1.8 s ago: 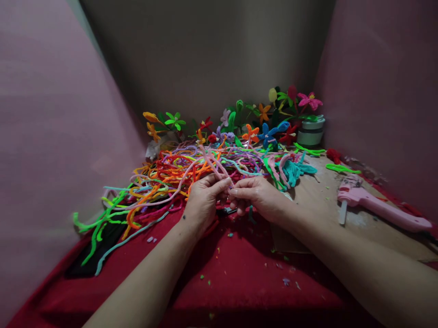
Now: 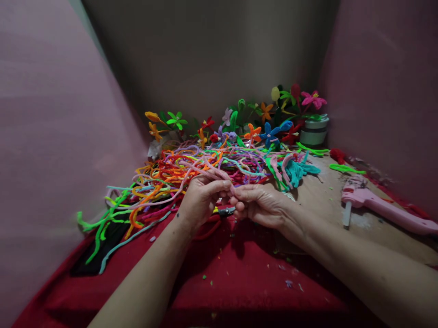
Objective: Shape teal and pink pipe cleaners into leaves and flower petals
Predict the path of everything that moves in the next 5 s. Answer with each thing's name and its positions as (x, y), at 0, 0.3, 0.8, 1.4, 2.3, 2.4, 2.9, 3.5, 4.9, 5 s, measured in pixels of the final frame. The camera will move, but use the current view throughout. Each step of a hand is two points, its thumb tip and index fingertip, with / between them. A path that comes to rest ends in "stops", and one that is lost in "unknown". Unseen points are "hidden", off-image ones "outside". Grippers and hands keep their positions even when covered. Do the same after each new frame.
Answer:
pink pipe cleaner: (222, 178) (221, 178) (221, 175) (220, 175) (222, 178) (223, 178) (229, 178) (230, 178) (232, 180) (233, 182)
right hand: (233, 194)/(232, 193) (231, 194)/(236, 198) (230, 191)/(237, 197) (233, 194)/(231, 196) (231, 188)/(233, 195) (230, 190)/(235, 196) (234, 191)/(242, 195) (234, 191)/(236, 196) stops

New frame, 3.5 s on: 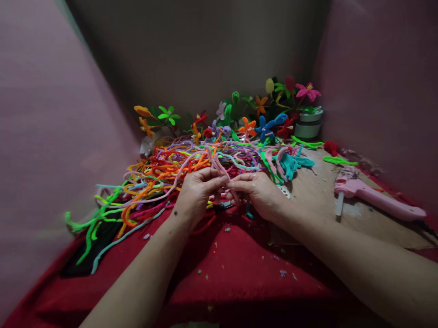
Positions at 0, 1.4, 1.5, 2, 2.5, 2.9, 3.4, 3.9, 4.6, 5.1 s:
pink pipe cleaner: (223, 172) (225, 175) (226, 177) (219, 186) (222, 182) (226, 174) (224, 173) (223, 171) (225, 180) (224, 187)
left hand: (230, 179)/(229, 181) (224, 180)/(227, 181) (223, 182)/(226, 183) (225, 191)/(223, 195) (224, 182)/(222, 174) (229, 180)/(227, 192) (228, 180)/(225, 185) (227, 178)/(224, 186) (226, 184)/(226, 185) (224, 188)/(225, 192)
right hand: (227, 186)/(229, 191) (230, 184)/(232, 189) (229, 186)/(232, 192) (230, 191)/(229, 196) (226, 179)/(228, 188) (232, 187)/(231, 193) (227, 183)/(222, 188) (228, 184)/(222, 190) (228, 184)/(226, 193) (226, 188)/(230, 201)

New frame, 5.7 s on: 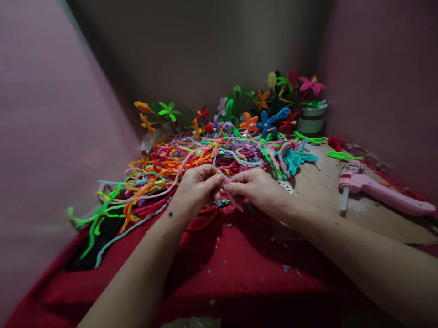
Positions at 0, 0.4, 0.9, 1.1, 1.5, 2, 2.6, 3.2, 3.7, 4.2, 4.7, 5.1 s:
pink pipe cleaner: (228, 186) (229, 184) (229, 188) (229, 193) (237, 179) (242, 172) (245, 171) stops
left hand: (228, 177)/(224, 181) (230, 178)/(228, 180) (230, 174)/(226, 180) (230, 176)/(225, 181) (232, 181)/(237, 177) (244, 187)/(243, 183) (252, 192)/(250, 198) (248, 180)/(250, 185) (249, 182)/(246, 192) (254, 188)/(249, 199) (236, 184)/(245, 181) (244, 198)/(258, 197)
right hand: (225, 186)/(230, 200) (226, 186)/(225, 195) (224, 186)/(222, 194) (224, 187)/(226, 196) (232, 175)/(236, 181) (241, 168)/(242, 176) (238, 168)/(241, 173) (240, 166)/(243, 173) (238, 166)/(241, 169) (240, 165)/(241, 168) (239, 173)/(242, 173) (238, 179)/(242, 176)

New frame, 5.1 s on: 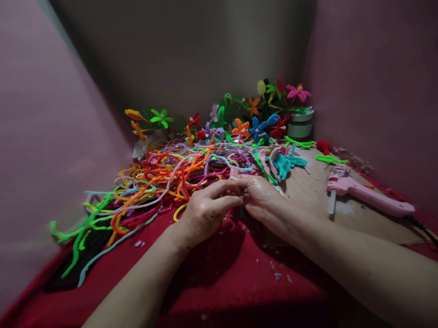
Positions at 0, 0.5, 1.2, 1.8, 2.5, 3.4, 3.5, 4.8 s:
pink pipe cleaner: (234, 175) (230, 176) (223, 189) (223, 183) stops
left hand: (235, 205)/(248, 204) (229, 196)/(237, 197) (219, 190)/(225, 187) (222, 189)/(226, 182) (219, 189)/(221, 183) (220, 191)/(220, 190) (219, 191)/(220, 190) (216, 198)/(227, 196)
right hand: (229, 186)/(232, 183) (227, 182)/(229, 184) (223, 192)/(227, 198) (223, 192)/(225, 189) (219, 191)/(221, 185) (223, 192)/(223, 186) (224, 192)/(223, 185) (223, 194)/(221, 194)

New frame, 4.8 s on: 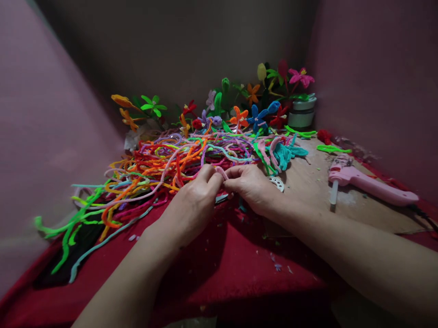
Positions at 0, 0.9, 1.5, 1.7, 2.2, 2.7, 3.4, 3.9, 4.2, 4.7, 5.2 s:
left hand: (213, 190)/(225, 187) (223, 183)/(215, 182) (225, 183)/(217, 180) (226, 187)/(220, 178) (223, 190)/(220, 181) (225, 198)/(224, 187) (224, 195)/(227, 196) (231, 181)/(225, 187) (230, 183)/(226, 189) (217, 178)/(216, 178) (217, 178)/(212, 179)
right hand: (221, 185)/(219, 186) (218, 181)/(219, 186) (220, 178)/(217, 176) (218, 176)/(217, 175) (220, 177)/(223, 178) (217, 178)/(222, 179) (222, 169)/(225, 177) (225, 169)/(230, 177) (224, 164)/(227, 174) (220, 176)/(221, 180) (218, 177)/(223, 174)

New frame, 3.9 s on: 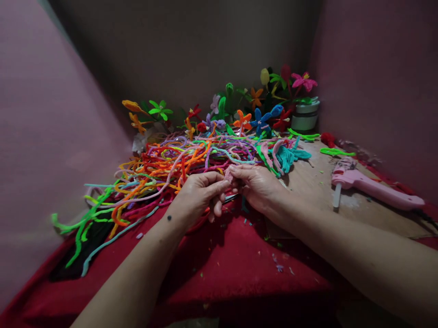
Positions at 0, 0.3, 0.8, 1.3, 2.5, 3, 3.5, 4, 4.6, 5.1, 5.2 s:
pink pipe cleaner: (229, 177) (229, 178) (221, 169) (221, 169) (225, 172) (224, 171) (225, 171) (226, 172) (230, 177) stops
left hand: (234, 182)/(229, 188) (233, 185)/(229, 190) (220, 179)/(219, 180) (221, 180)/(216, 180) (226, 182)/(223, 183) (228, 179)/(223, 177) (230, 180)/(225, 181) (232, 181)/(226, 183) (234, 188)/(227, 187) stops
right hand: (229, 171)/(233, 179) (227, 166)/(231, 176) (223, 177)/(224, 182) (221, 179)/(227, 176) (221, 176)/(226, 181) (222, 173)/(225, 183) (223, 175)/(229, 182) (228, 165)/(227, 171) (230, 171)/(233, 179) (229, 167)/(234, 175) (229, 167)/(235, 175)

